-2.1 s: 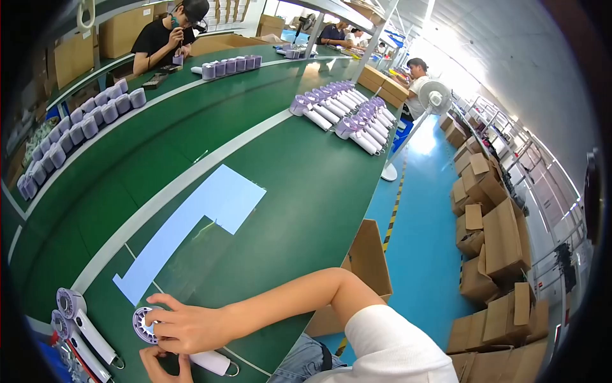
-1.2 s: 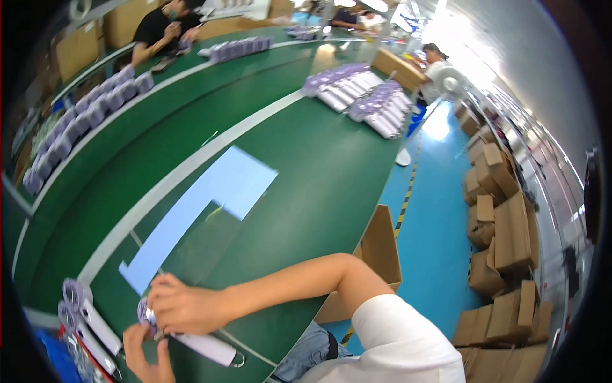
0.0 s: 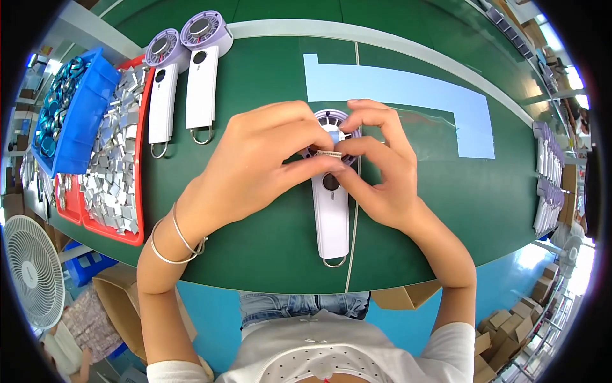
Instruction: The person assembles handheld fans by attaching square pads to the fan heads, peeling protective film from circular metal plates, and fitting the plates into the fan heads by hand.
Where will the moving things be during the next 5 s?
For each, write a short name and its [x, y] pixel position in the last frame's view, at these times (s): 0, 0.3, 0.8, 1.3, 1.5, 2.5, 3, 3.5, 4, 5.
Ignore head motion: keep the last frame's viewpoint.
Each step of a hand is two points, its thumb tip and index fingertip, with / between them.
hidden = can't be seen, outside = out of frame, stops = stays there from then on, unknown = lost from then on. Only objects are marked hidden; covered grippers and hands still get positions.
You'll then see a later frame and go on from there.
white and purple handheld fan: [330, 188] [335, 186] [341, 187] [357, 194] [356, 197] [360, 193] [348, 191] [337, 190] [341, 194] [338, 204]
small white square chip: [328, 153] [340, 150] [352, 145] [356, 142] [355, 144] [354, 144] [347, 143] [333, 147] [341, 149] [337, 156]
left hand: [325, 167]/[321, 146] [322, 151]/[317, 144] [344, 176]/[330, 86] [344, 181]/[338, 111] stops
right hand: [340, 162]/[342, 151] [340, 160]/[345, 141] [359, 154]/[354, 131] [359, 152]/[357, 130] [358, 154]/[355, 130] [352, 150]/[372, 149] [342, 147]/[360, 153] [417, 125]/[410, 120] [381, 70]/[379, 61] [318, 62]/[323, 62]

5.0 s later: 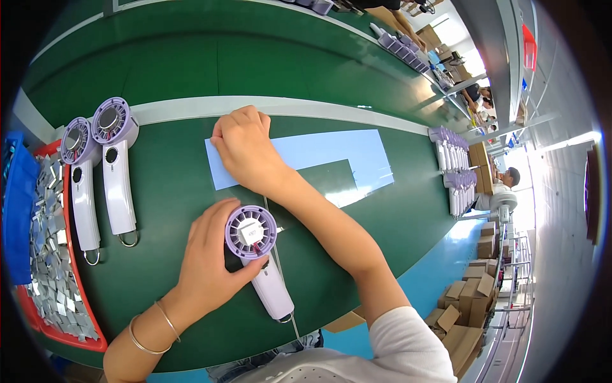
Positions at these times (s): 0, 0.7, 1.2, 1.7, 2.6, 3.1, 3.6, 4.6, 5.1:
small white square chip: [251, 232] [266, 229] [266, 226] [263, 224] [263, 223] hidden hidden hidden hidden
light blue square pad: [211, 146] [255, 133] [261, 240] [259, 234] [262, 231] [262, 229] [250, 237] stops
left hand: [255, 259]/[236, 203] [268, 257]/[245, 201] [266, 259]/[245, 200] [265, 258]/[244, 199] [264, 258]/[244, 198] [264, 259]/[244, 199] [165, 245]/[128, 195] unknown
right hand: [218, 138]/[222, 137] [260, 133]/[275, 118] [268, 239]/[279, 219] [266, 230]/[278, 216] [267, 233]/[279, 217] [280, 237]/[286, 207] [303, 238]/[302, 231] [294, 249]/[294, 246] [290, 229]/[304, 177]

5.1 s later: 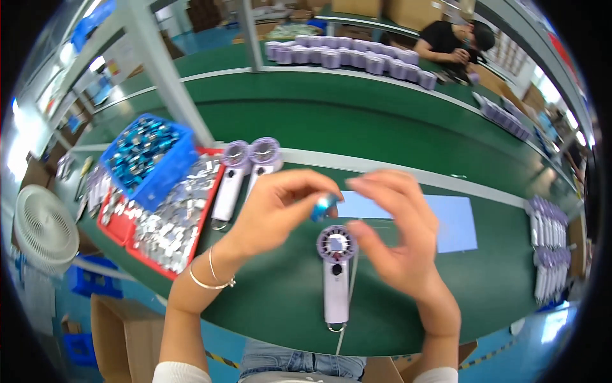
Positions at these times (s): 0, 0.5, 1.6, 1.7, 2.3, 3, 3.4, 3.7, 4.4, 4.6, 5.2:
round metal plate: [324, 206] [350, 220] [352, 203] [352, 201] [353, 212] [352, 205] [351, 205] [347, 203] [343, 200] [346, 199] [347, 194]
blue protective film: [324, 206] [351, 223] [358, 203] [358, 202] [360, 211] [358, 203] [352, 199] [348, 197] [348, 200] [349, 193] [353, 196]
left hand: [324, 198]/[335, 191] [343, 215]/[350, 213] [337, 210]/[346, 204] [334, 205]/[345, 194] [322, 201]/[346, 187] [321, 198]/[342, 183] [330, 205]/[342, 189] [331, 206]/[334, 197] [329, 196]/[333, 192] [330, 199]/[333, 190] [325, 189]/[336, 181]
right hand: [354, 222]/[358, 185] [361, 226]/[357, 212] [372, 214]/[375, 206] [372, 215]/[374, 207] [371, 223]/[366, 216] [369, 218]/[363, 208] [362, 219]/[353, 210] [360, 215]/[356, 211] [368, 211]/[369, 204] [367, 212]/[366, 206] [512, 300]/[511, 298]

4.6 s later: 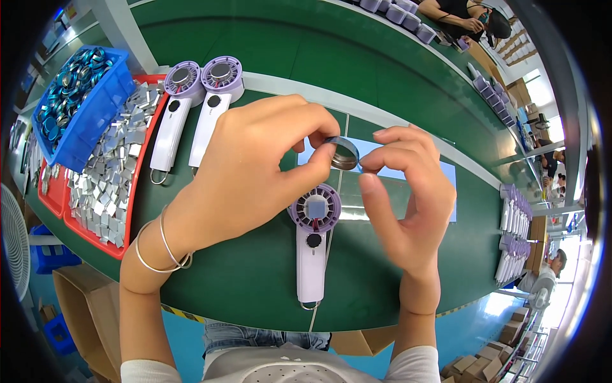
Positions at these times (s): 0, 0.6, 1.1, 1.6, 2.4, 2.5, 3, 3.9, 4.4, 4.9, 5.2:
round metal plate: [342, 153] [348, 147] [357, 158] [357, 187] [354, 173] [355, 175] [350, 173] [356, 177] [357, 153] [344, 157] [360, 156]
blue protective film: [348, 146] [357, 153] [366, 165] [364, 192] [362, 174] [362, 176] [357, 174] [368, 177] [362, 159] [354, 160] [341, 158]
left hand: [317, 149]/[324, 138] [312, 135]/[332, 125] [321, 146]/[346, 136] [318, 166]/[347, 155] [312, 157]/[338, 146] [316, 158]/[340, 147] [318, 164]/[338, 152] [332, 166]/[343, 149] [344, 180]/[348, 164] [332, 178]/[344, 167] [330, 178]/[335, 163]
right hand: [369, 175]/[372, 169] [481, 281]/[480, 277] [416, 318]/[419, 322] [431, 236]/[441, 216] [382, 180]/[374, 177] [384, 178]/[375, 175] [382, 180]/[371, 177] [376, 185]/[377, 184] [376, 174]/[378, 171] [372, 173]/[371, 174] [360, 182]/[371, 173]

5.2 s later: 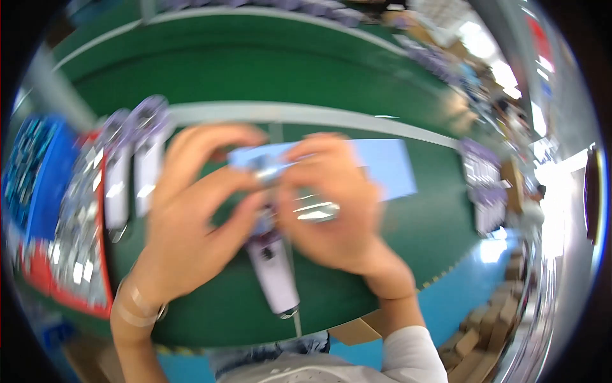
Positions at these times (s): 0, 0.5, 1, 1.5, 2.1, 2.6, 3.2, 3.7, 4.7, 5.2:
round metal plate: [267, 169] [227, 184] [262, 177] [269, 186] [256, 197] [261, 181] [257, 217] [274, 237] [275, 222] [273, 240]
blue protective film: [248, 178] [228, 181] [268, 185] [273, 183] [264, 198] [266, 181] [276, 204] [345, 154] hidden hidden
left hand: [246, 200]/[243, 186] [218, 206]/[214, 202] [252, 204]/[249, 191] [256, 212]/[249, 203] [243, 190]/[242, 204] [242, 172]/[250, 182] [253, 200]/[250, 218] [269, 244]/[268, 243] [236, 223]/[252, 226] [242, 242]/[247, 238]
right hand: [277, 194]/[281, 184] [243, 198]/[253, 194] [272, 191]/[279, 187] [274, 207]/[286, 202] [279, 215]/[289, 207] [274, 200]/[282, 191] [296, 197]/[295, 196] [363, 152]/[372, 143] [363, 288]/[364, 287] [374, 280]/[377, 280]

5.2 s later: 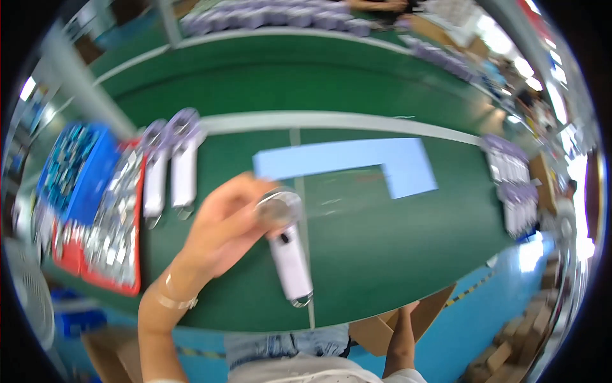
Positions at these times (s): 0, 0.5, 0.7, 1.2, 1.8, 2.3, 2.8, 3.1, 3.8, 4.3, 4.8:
white and purple handheld fan: [286, 243] [286, 243] [286, 243] [286, 243] [286, 243] [288, 246] [286, 249] [287, 249] [287, 248] [276, 251] [220, 155]
round metal plate: [275, 210] [253, 208] [253, 208] [290, 245] [295, 224] [289, 214] [292, 215] [296, 215] [295, 215] [274, 218] [221, 120]
left hand: [248, 208]/[255, 209] [238, 209]/[238, 207] [236, 207]/[235, 206] [278, 254]/[274, 249] [279, 252]/[279, 227] [294, 244]/[276, 185] [296, 241]/[280, 188] [297, 241]/[282, 186] [295, 240]/[282, 187] [282, 277]/[241, 216] [237, 189]/[229, 156]
right hand: [407, 289]/[411, 290] [398, 297]/[399, 297] [399, 298]/[407, 294] [444, 261]/[451, 263] [303, 246]/[294, 207] [299, 224]/[285, 203] [300, 223]/[291, 201] [295, 232]/[296, 207] [295, 229]/[297, 206] [281, 244]/[269, 180] [249, 168]/[258, 122]

